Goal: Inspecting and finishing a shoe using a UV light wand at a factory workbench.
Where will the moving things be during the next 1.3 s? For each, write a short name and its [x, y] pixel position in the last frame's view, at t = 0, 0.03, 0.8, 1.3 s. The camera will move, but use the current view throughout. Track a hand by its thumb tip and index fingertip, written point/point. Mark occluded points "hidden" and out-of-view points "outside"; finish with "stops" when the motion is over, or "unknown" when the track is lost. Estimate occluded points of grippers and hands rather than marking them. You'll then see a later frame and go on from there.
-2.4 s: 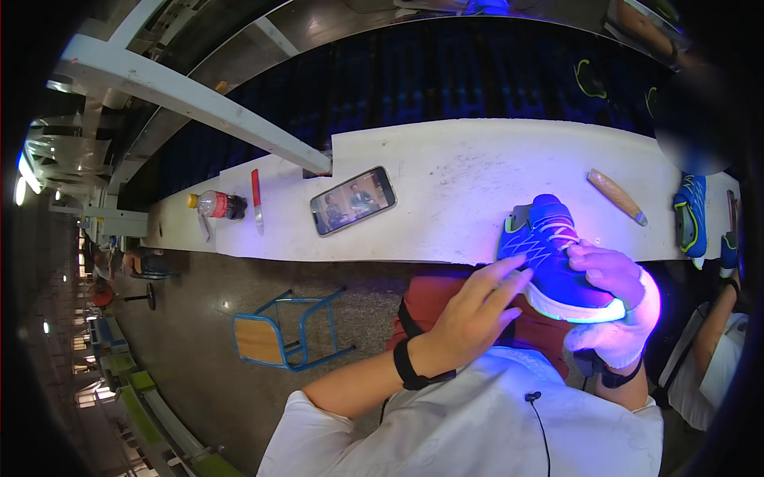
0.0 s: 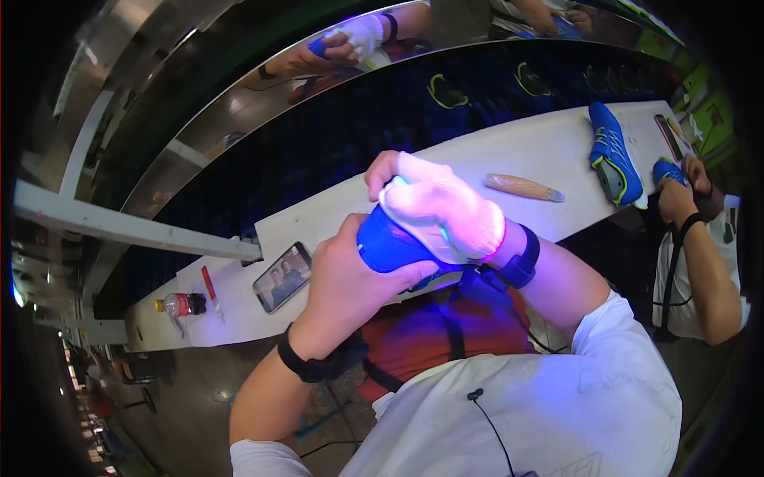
blue sneaker with white sole: [400, 238] [403, 237] [459, 278] [495, 174]
left hand: [427, 270]/[386, 226] [429, 265]/[388, 220] [451, 331]/[448, 259] [408, 352]/[345, 294]
right hand: [408, 191]/[388, 192] [402, 197]/[386, 193] [484, 331]/[490, 248] [560, 142]/[560, 101]

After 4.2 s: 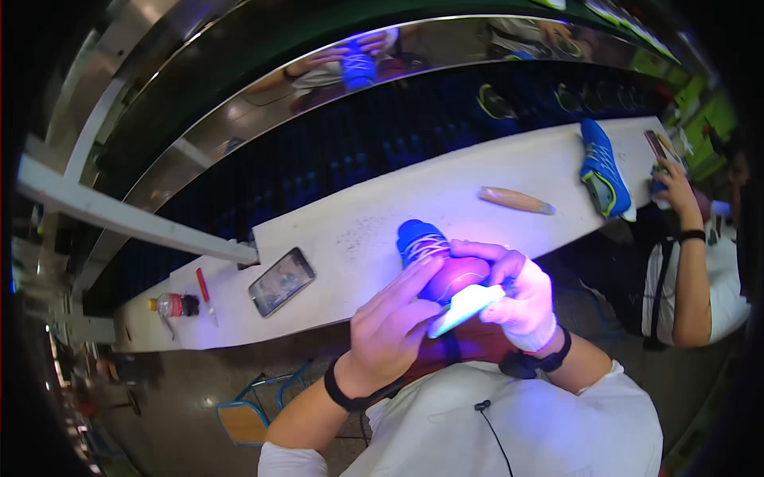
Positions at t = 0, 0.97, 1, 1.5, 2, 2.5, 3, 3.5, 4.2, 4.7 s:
blue sneaker with white sole: [446, 274] [440, 281] [436, 280] [403, 290] [367, 297] [373, 293] [433, 274] [492, 248] [499, 237] [423, 257]
left hand: [442, 320]/[432, 309] [416, 349]/[413, 319] [405, 346]/[405, 318] [406, 369]/[385, 318] [362, 363]/[335, 294] [375, 341]/[328, 287] [455, 329]/[444, 297] [485, 302]/[469, 293] [459, 293]/[456, 273] [443, 292]/[423, 207]
right hand: [476, 317]/[492, 292] [431, 359]/[449, 323] [425, 352]/[448, 318] [413, 341]/[423, 320] [385, 333]/[404, 304] [391, 319]/[399, 309] [491, 351]/[492, 282] [510, 302]/[513, 256] [517, 287]/[521, 270] [502, 248]/[463, 202]

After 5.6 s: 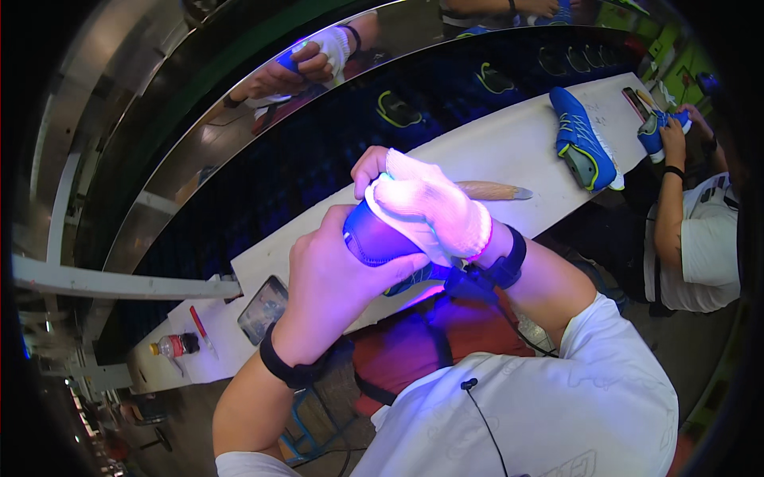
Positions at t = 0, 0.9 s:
blue sneaker with white sole: [384, 236] [388, 311]
left hand: [414, 265]/[365, 215] [392, 374]/[358, 313]
right hand: [375, 202]/[363, 199] [437, 320]/[433, 257]

